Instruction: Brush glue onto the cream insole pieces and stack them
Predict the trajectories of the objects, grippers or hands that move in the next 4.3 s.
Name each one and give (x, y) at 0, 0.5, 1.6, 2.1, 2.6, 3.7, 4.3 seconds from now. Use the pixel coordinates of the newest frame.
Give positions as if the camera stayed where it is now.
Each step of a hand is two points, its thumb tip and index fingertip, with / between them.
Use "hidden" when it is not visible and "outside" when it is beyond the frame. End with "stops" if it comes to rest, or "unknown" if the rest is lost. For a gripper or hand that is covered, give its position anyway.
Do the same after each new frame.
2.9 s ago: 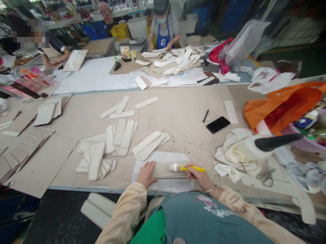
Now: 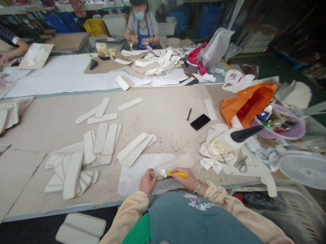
yellow-handled glue brush: (173, 174) (188, 169) (177, 167) (183, 166) (185, 168) (195, 173) (203, 167)
right hand: (174, 175)/(171, 175) (189, 169)/(186, 169) (177, 167)/(175, 167) (182, 167)/(179, 167) (185, 169)/(182, 169) (195, 173)/(191, 171) (201, 167)/(197, 166)

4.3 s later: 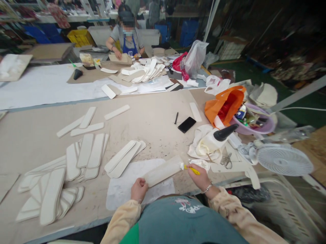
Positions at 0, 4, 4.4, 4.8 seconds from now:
yellow-handled glue brush: (190, 169) hidden (189, 168) (198, 173)
cream insole piece: (162, 172) (104, 162) (167, 187) (176, 191)
left hand: (146, 184)/(145, 183) (108, 170)/(109, 166) (158, 198)/(158, 195) (163, 204)/(163, 204)

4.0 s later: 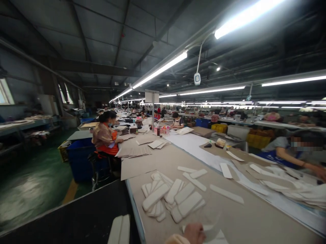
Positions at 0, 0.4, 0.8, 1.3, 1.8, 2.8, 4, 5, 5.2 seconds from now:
cream insole piece: (209, 227) outside outside outside outside outside outside outside outside
left hand: (208, 240)/(208, 236) outside outside outside outside outside outside outside outside

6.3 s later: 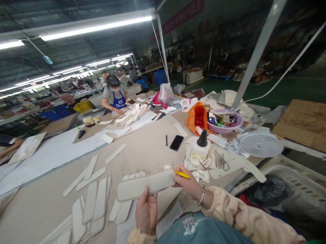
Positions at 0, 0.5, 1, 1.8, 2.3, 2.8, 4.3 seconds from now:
yellow-handled glue brush: (179, 173) (179, 173) (181, 179) (181, 181) (184, 173) (183, 174) (189, 180)
cream insole piece: (147, 185) (149, 185) (153, 190) (154, 191) (157, 188) (166, 196) (164, 195)
left hand: (148, 187)/(140, 178) (148, 187)/(140, 179) (127, 192)/(129, 186) (128, 192)/(125, 190) (132, 195)/(133, 194) (151, 208)/(151, 217) (148, 203)/(148, 212)
right hand: (173, 179)/(177, 174) (173, 179)/(178, 176) (176, 185)/(182, 183) (176, 186)/(183, 184) (179, 179)/(185, 177) (181, 179)/(182, 178) (187, 186)/(188, 183)

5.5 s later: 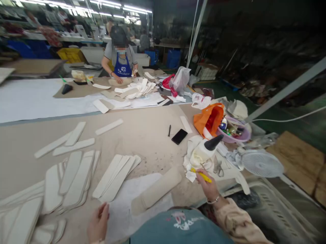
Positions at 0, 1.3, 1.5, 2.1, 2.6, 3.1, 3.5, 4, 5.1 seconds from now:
yellow-handled glue brush: (201, 175) (208, 167) (208, 165) (182, 183) (158, 194) (175, 185) (187, 177) (161, 196) (189, 176)
right hand: (198, 174)/(196, 173) (206, 168)/(203, 166) (206, 167)/(204, 165) (183, 183)/(180, 182) (159, 195)/(156, 194) (175, 184)/(173, 185) (187, 177)/(185, 176) (163, 197)/(160, 196) (188, 176)/(186, 175)

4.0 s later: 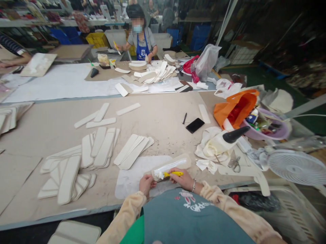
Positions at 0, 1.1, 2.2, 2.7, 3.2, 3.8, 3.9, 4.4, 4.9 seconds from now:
yellow-handled glue brush: (170, 174) (199, 163) (177, 167) (193, 162) (202, 162) (202, 162) (206, 162) (201, 161) (201, 157)
left hand: (153, 176)/(154, 177) (153, 178)/(152, 178) (155, 179)/(153, 178) (154, 178)/(153, 178) (154, 178)/(152, 178) (154, 178)/(152, 179) (152, 177)/(151, 179) (126, 157)/(124, 156) (124, 154)/(122, 156)
right hand: (171, 175)/(169, 174) (199, 163)/(197, 162) (176, 167)/(174, 167) (192, 161)/(190, 161) (201, 161)/(199, 161) (203, 162)/(201, 162) (206, 162)/(204, 161) (200, 163)/(199, 159) (201, 160)/(199, 156)

